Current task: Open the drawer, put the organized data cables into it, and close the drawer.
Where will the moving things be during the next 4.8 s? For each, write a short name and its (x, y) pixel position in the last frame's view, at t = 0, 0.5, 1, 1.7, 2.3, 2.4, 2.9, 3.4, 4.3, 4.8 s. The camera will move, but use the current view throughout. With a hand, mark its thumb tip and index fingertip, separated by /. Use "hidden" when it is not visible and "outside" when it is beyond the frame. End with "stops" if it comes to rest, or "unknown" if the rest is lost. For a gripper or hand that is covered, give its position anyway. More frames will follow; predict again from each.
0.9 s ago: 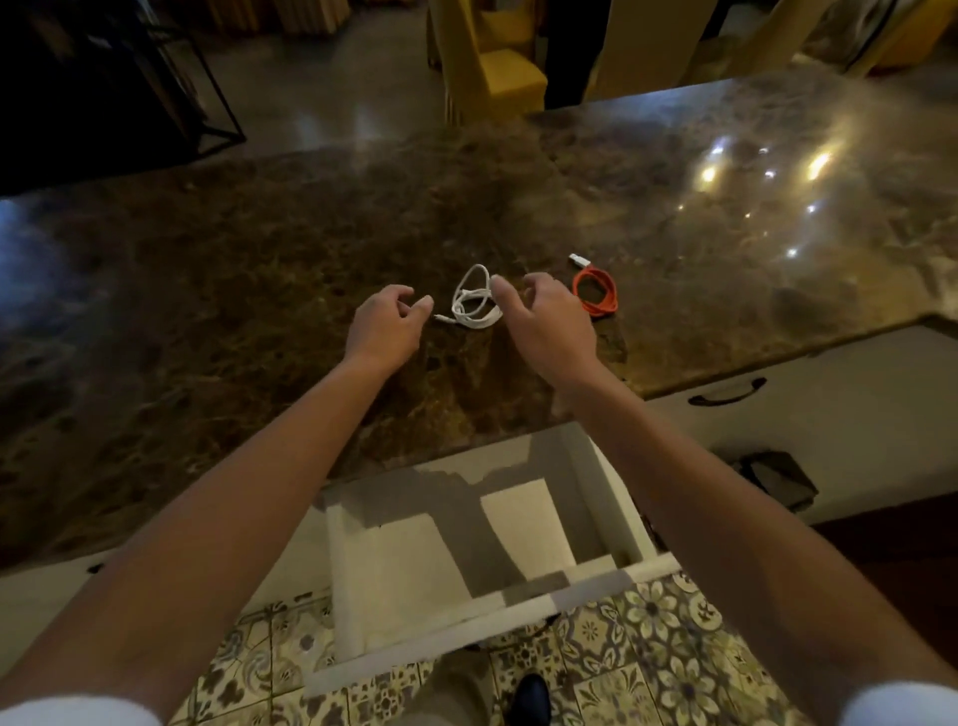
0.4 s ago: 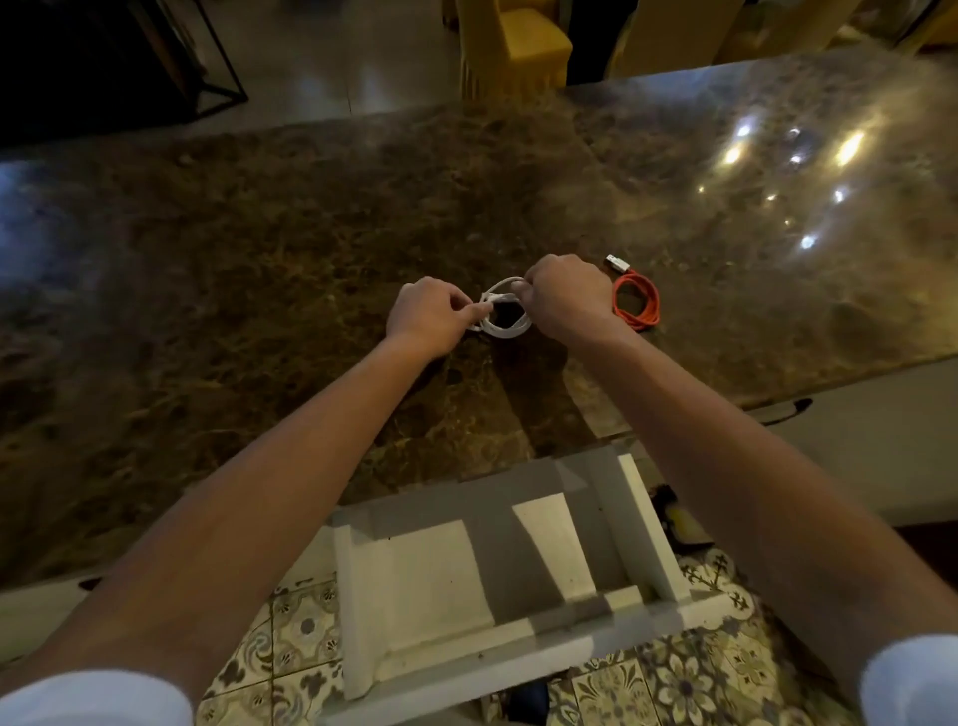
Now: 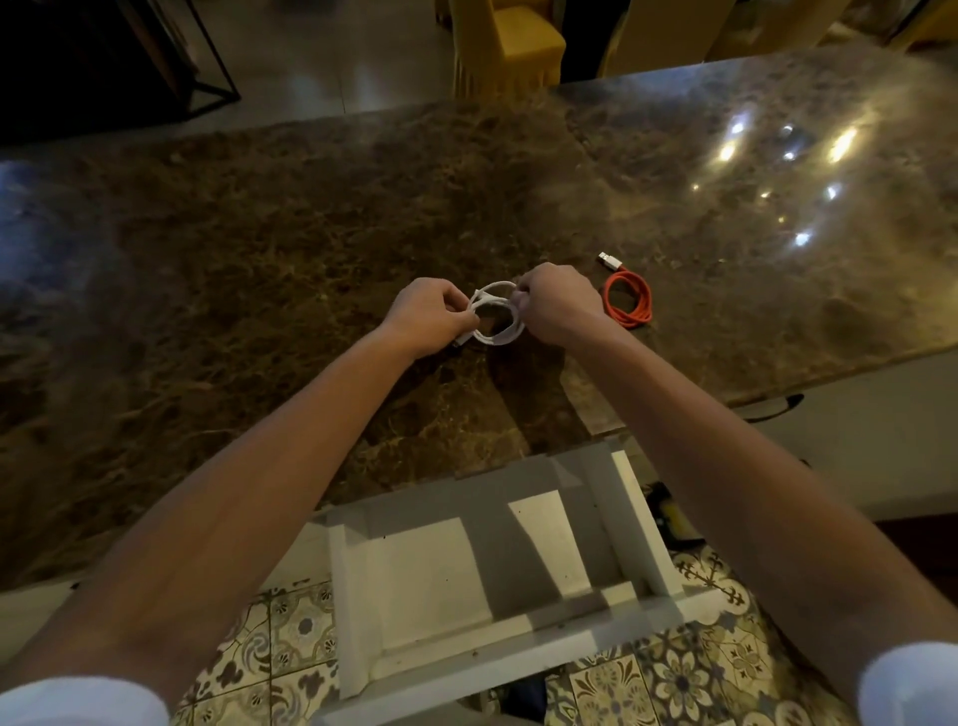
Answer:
white coiled cable: (495, 313) (490, 326) (495, 336) (488, 349) (507, 451) (511, 477) (527, 530) (528, 513) (527, 506) (530, 505)
left hand: (476, 316)/(471, 305) (470, 329)/(468, 309) (471, 342)/(476, 324) (469, 350)/(470, 332) (490, 455)/(488, 429) (494, 483)/(492, 457) (512, 532)/(511, 516) (522, 506)/(517, 512) (522, 512)/(520, 488) (512, 511)/(509, 493)
right hand: (514, 289)/(517, 302) (508, 300)/(505, 319) (504, 296)/(495, 329) (513, 324)/(501, 325) (530, 444)/(527, 435) (536, 466)/(532, 459) (550, 527)/(546, 518) (563, 504)/(558, 515) (544, 502)/(561, 499) (547, 504)/(563, 500)

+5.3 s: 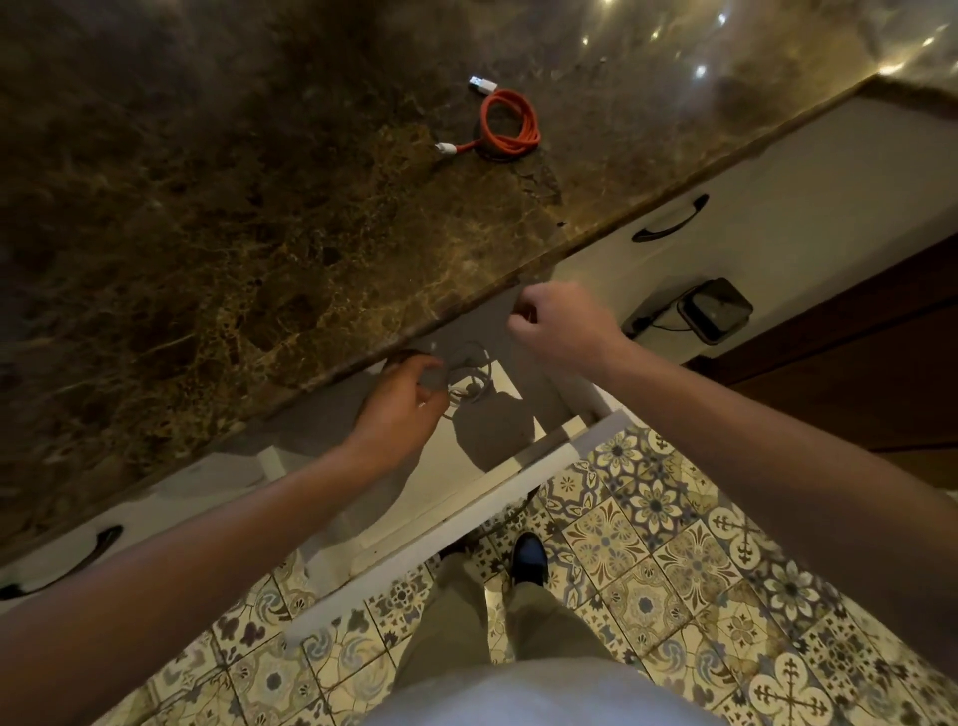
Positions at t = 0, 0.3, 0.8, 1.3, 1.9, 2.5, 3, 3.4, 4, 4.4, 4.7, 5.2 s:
red coiled cable: (507, 123) (507, 123) (507, 123) (490, 157) (445, 326) (416, 450) (422, 454) (421, 452) (424, 482) (424, 482) (424, 482) hidden
white drawer with black handle: (442, 467) (442, 467) (442, 467) (442, 467) (442, 467) (442, 467) (442, 467) (442, 467) (442, 467) (449, 435) (431, 405) (413, 374)
left hand: (441, 389)/(441, 361) (472, 324)/(479, 305) (457, 111)/(426, 106) (464, 132)/(449, 149) (421, 315)/(413, 295) (394, 444)/(389, 429) (408, 445)/(398, 461) (397, 443)/(386, 425) (419, 615)/(353, 541) (452, 623)/(383, 560) (415, 552)/(346, 494) (388, 504)/(335, 440)
right hand: (507, 312)/(520, 330) (535, 234)/(540, 247) (538, 87)/(558, 101) (505, 137)/(518, 157) (469, 315)/(465, 311) (441, 438)/(446, 439) (439, 434)/(443, 437) (409, 443)/(443, 445) (547, 502)/(525, 437) (568, 514)/(553, 446) (533, 456)/(516, 388) (494, 421)/(488, 345)

